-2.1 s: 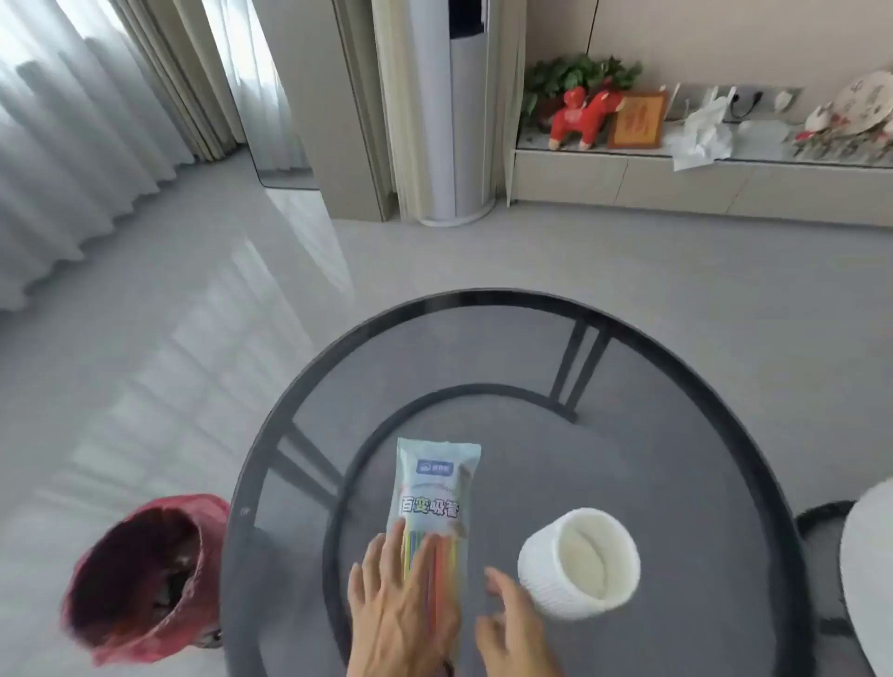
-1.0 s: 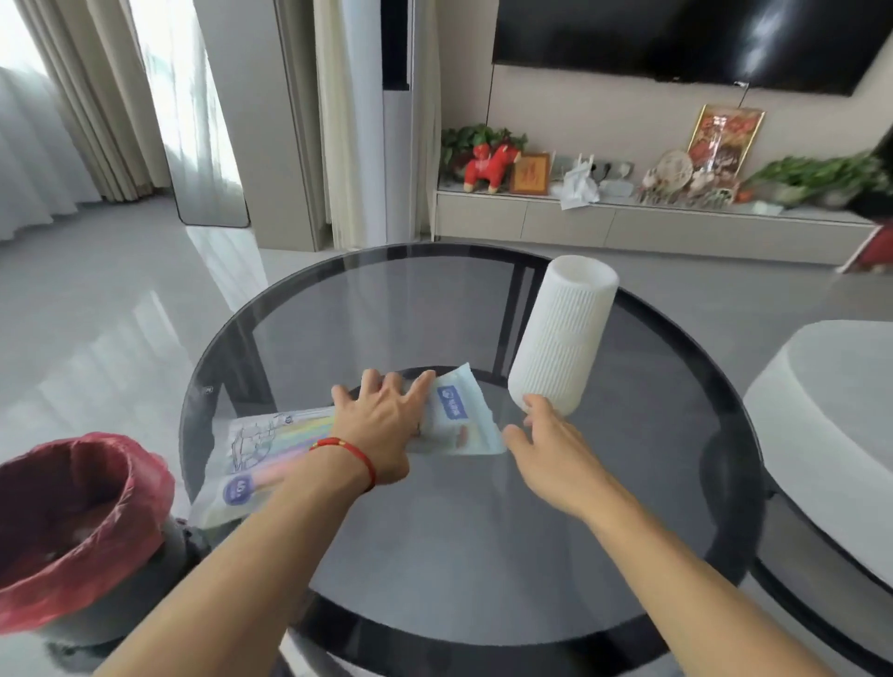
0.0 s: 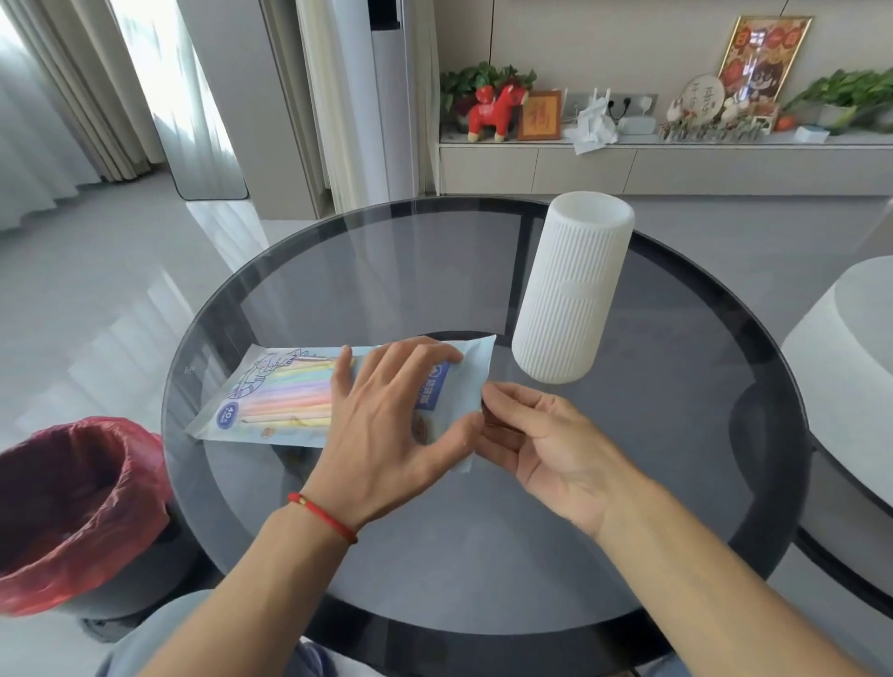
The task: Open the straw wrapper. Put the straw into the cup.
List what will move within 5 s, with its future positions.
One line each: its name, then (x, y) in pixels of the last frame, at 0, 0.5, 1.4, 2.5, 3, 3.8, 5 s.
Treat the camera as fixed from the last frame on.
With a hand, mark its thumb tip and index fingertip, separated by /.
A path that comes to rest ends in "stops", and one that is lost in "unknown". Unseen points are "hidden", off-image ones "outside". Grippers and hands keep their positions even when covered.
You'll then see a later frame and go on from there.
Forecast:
plastic straw package: (342, 398) (350, 392) (356, 385) (344, 395) (340, 402) (319, 413) (312, 427)
bunch of yellow, blue and pink straws: hidden hidden hidden hidden (482, 403) (533, 365) (646, 350)
left hand: (481, 409)/(462, 363) (481, 407)/(460, 362) (425, 378)/(416, 395) (433, 432)/(426, 348) (421, 428)/(416, 349) (404, 417)/(426, 376) (409, 439)/(430, 393)
right hand: (483, 391)/(463, 395) (476, 387)/(454, 390) (481, 424)/(508, 446) (466, 400)/(451, 393) (461, 403)/(442, 389) (519, 341)/(493, 356) (606, 353)/(605, 375)

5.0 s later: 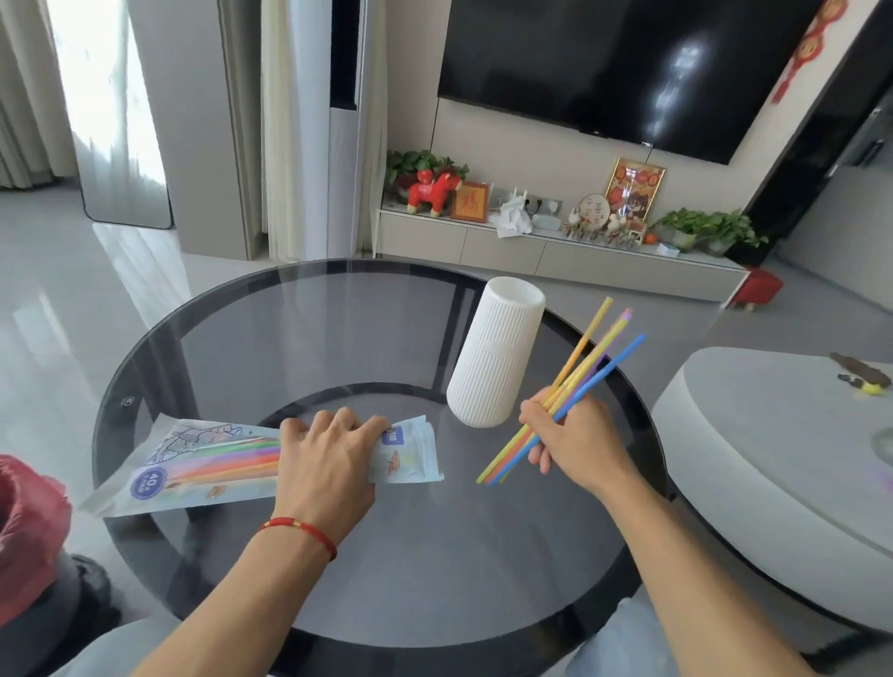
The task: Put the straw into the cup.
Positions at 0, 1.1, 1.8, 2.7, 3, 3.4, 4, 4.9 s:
plastic straw package: (268, 461) (274, 464) (286, 451) (273, 437) (276, 449) (249, 458) (257, 465) (243, 470)
bunch of yellow, blue and pink straws: (558, 401) (600, 239) (526, 275) stops
bunch of green, teal and purple straws: hidden hidden hidden (438, 452) (451, 445) (458, 438) (503, 447) (604, 364)
left hand: (361, 474)/(383, 432) (364, 498)/(383, 441) (355, 477)/(394, 409) (303, 489)/(380, 405) (348, 504)/(386, 408) (420, 468)/(420, 439) (429, 466)/(421, 455) (420, 463)/(421, 456)
right hand: (529, 402)/(528, 419) (551, 259)/(539, 271) (496, 405)/(477, 421) (462, 439)/(453, 437) (500, 435)/(497, 428) (531, 426)/(524, 422) (474, 419)/(456, 444) (545, 368)/(534, 391)

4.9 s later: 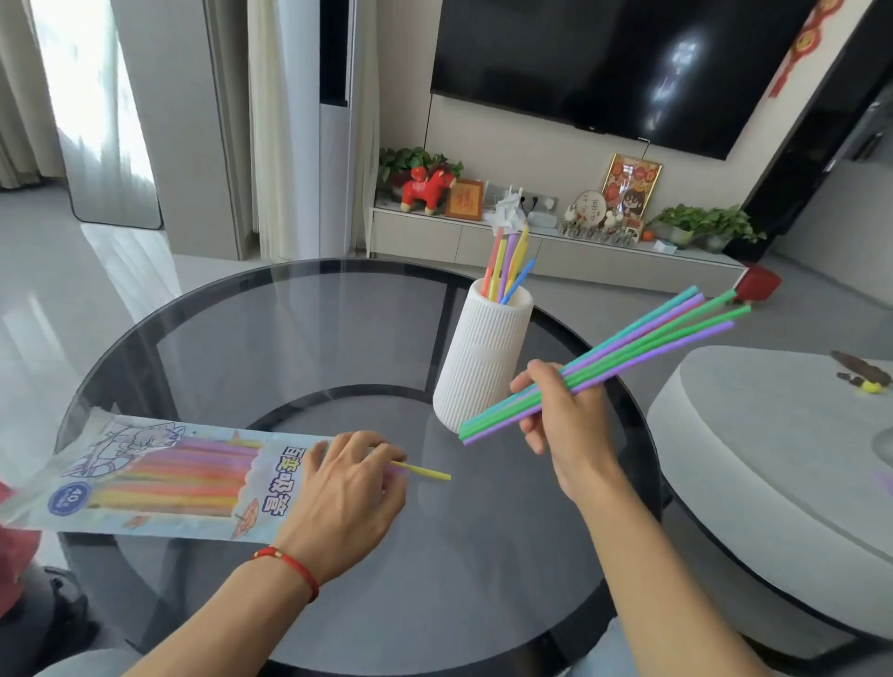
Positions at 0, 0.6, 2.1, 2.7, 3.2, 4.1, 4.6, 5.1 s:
plastic straw package: (209, 484) (201, 478) (211, 477) (211, 479) (186, 494) (178, 511) (191, 504) (201, 493)
bunch of green, teal and purple straws: (593, 367) (640, 220) (518, 275) stops
bunch of orange, purple and yellow straws: hidden hidden (408, 467) (409, 459) (418, 453) (519, 426) (510, 370) (551, 387)
left hand: (401, 473)/(403, 465) (403, 470)/(401, 453) (391, 544)/(372, 429) (388, 534)/(367, 420) (392, 475)/(374, 455) (388, 474)/(384, 467) (395, 480)/(395, 490) (396, 472)/(405, 458)
right hand: (531, 372)/(519, 397) (562, 243)/(546, 257) (469, 429)/(443, 455) (435, 454)/(432, 452) (481, 438)/(481, 434) (497, 408)/(482, 428) (485, 377)/(502, 405) (491, 423)/(482, 446)

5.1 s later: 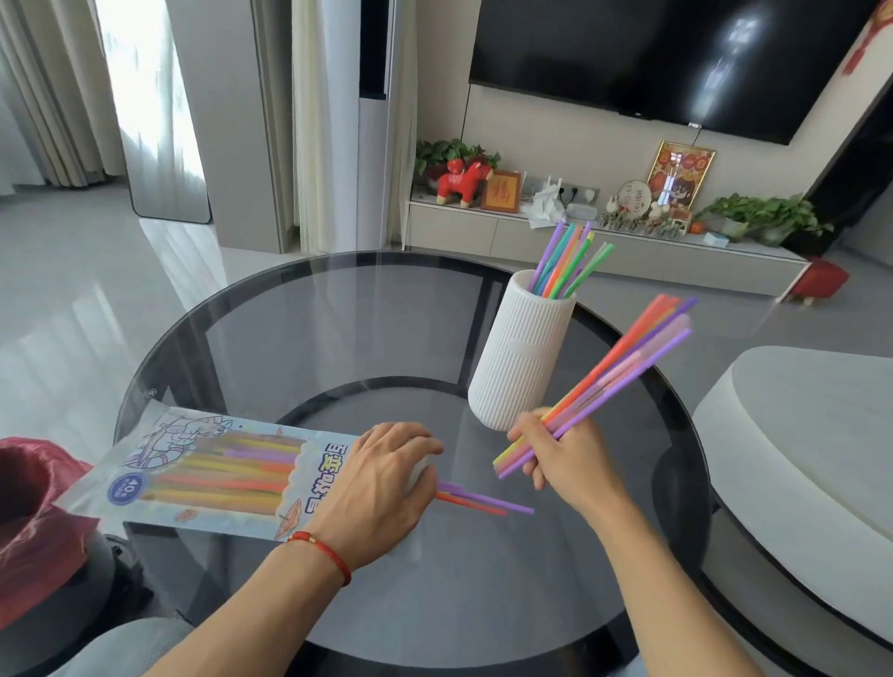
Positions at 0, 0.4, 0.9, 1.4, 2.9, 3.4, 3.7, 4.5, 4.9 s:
plastic straw package: (244, 477) (241, 478) (241, 476) (241, 476) (273, 469) (270, 473) (258, 478) (237, 482) (229, 482)
bunch of orange, purple and yellow straws: (593, 387) (747, 242) (591, 196) (553, 269) stops
bunch of purple, coral and yellow straws: hidden hidden hidden hidden (451, 473) (457, 472) (473, 460) (516, 449) (617, 372)
left hand: (430, 466)/(439, 453) (429, 459)/(439, 445) (428, 454)/(439, 441) (428, 453)/(440, 439) (440, 534)/(423, 429) (437, 533)/(429, 429) (442, 513)/(427, 437) (434, 478)/(415, 472) (428, 479)/(414, 478)
right hand: (528, 422)/(518, 445) (628, 253)/(607, 267) (537, 237)/(543, 262) (552, 210)/(552, 179) (432, 471)/(443, 474) (454, 467)/(454, 468) (512, 460)/(511, 457) (489, 432)/(469, 450) (594, 353)/(580, 389)

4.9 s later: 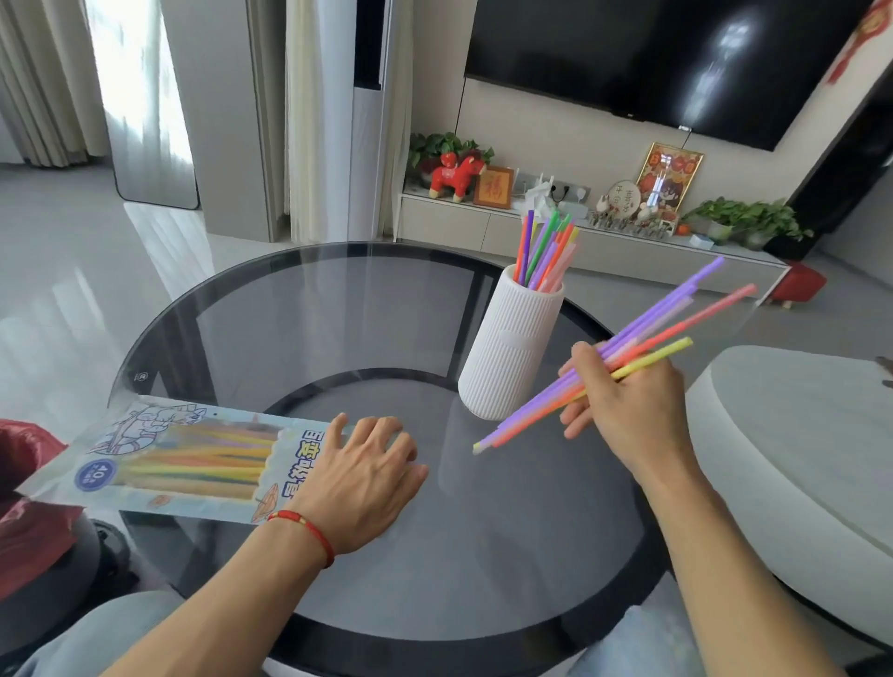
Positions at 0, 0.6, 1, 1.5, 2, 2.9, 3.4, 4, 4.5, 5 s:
plastic straw package: (223, 463) (241, 462) (244, 456) (243, 456) (243, 457) (270, 447) (273, 449) (264, 450) (229, 466) (236, 468)
bunch of purple, coral and yellow straws: (603, 363) (566, 399) (715, 267) (591, 202) (537, 257) stops
bunch of yellow-orange and lilac straws: hidden hidden hidden hidden hidden hidden (427, 451) (440, 449) (465, 434) (498, 429)
left hand: (419, 463)/(405, 463) (441, 469)/(434, 450) (435, 448)/(438, 425) (430, 440)/(436, 424) (430, 441)/(436, 420) (429, 511)/(415, 426) (420, 500)/(412, 428) (421, 494)/(407, 414) (418, 463)/(405, 434) (422, 460)/(411, 445)
right hand: (581, 344)/(567, 378) (529, 393)/(521, 423) (662, 240)/(634, 258) (550, 216)/(558, 269) (581, 224)/(571, 186) (470, 430)/(450, 445) (441, 443)/(434, 448) (448, 441)/(457, 444) (510, 418)/(523, 417) (451, 418)/(440, 432)

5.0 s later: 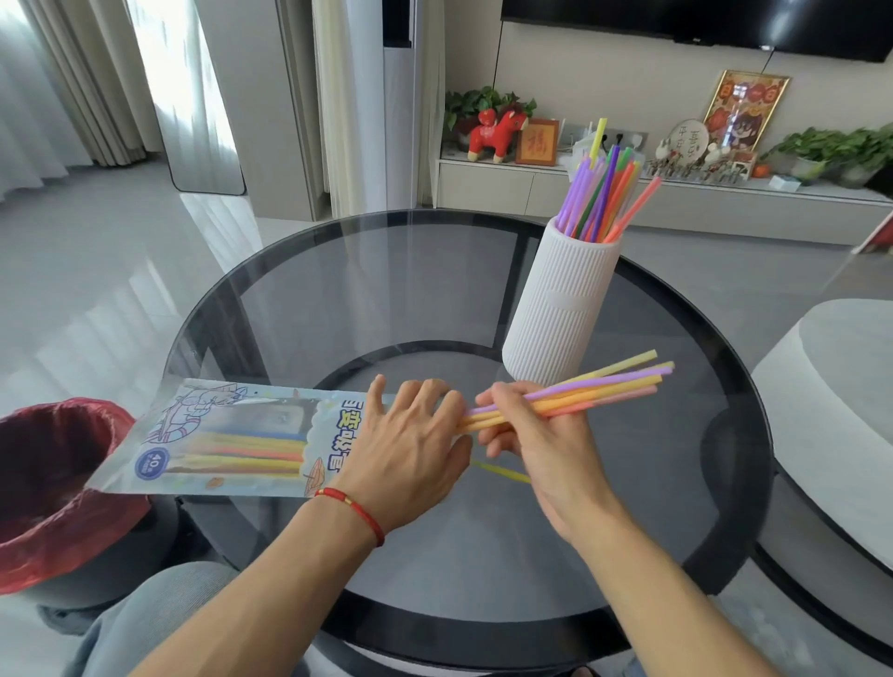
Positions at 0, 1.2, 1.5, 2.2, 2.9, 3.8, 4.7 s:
plastic straw package: (276, 442) (257, 447) (255, 446) (260, 444) (260, 442) (266, 436) (332, 373)
bunch of yellow-orange and lilac straws: (547, 401) (616, 337) (638, 345) (756, 104) (584, 208) (591, 210) (591, 210)
bunch of yellow and orange straws: hidden hidden hidden hidden hidden (465, 444) (373, 414)
left hand: (463, 434)/(452, 418) (458, 445)/(453, 438) (457, 446)/(452, 439) (459, 445)/(455, 439) (462, 445)/(456, 440) (434, 528)/(425, 385) (418, 451)/(498, 359)
right hand: (493, 389)/(481, 405) (565, 356)/(558, 386) (585, 366)/(573, 381) (666, 146)/(645, 174) (611, 153)/(598, 132) (554, 449)/(554, 453) (498, 424)/(482, 434)

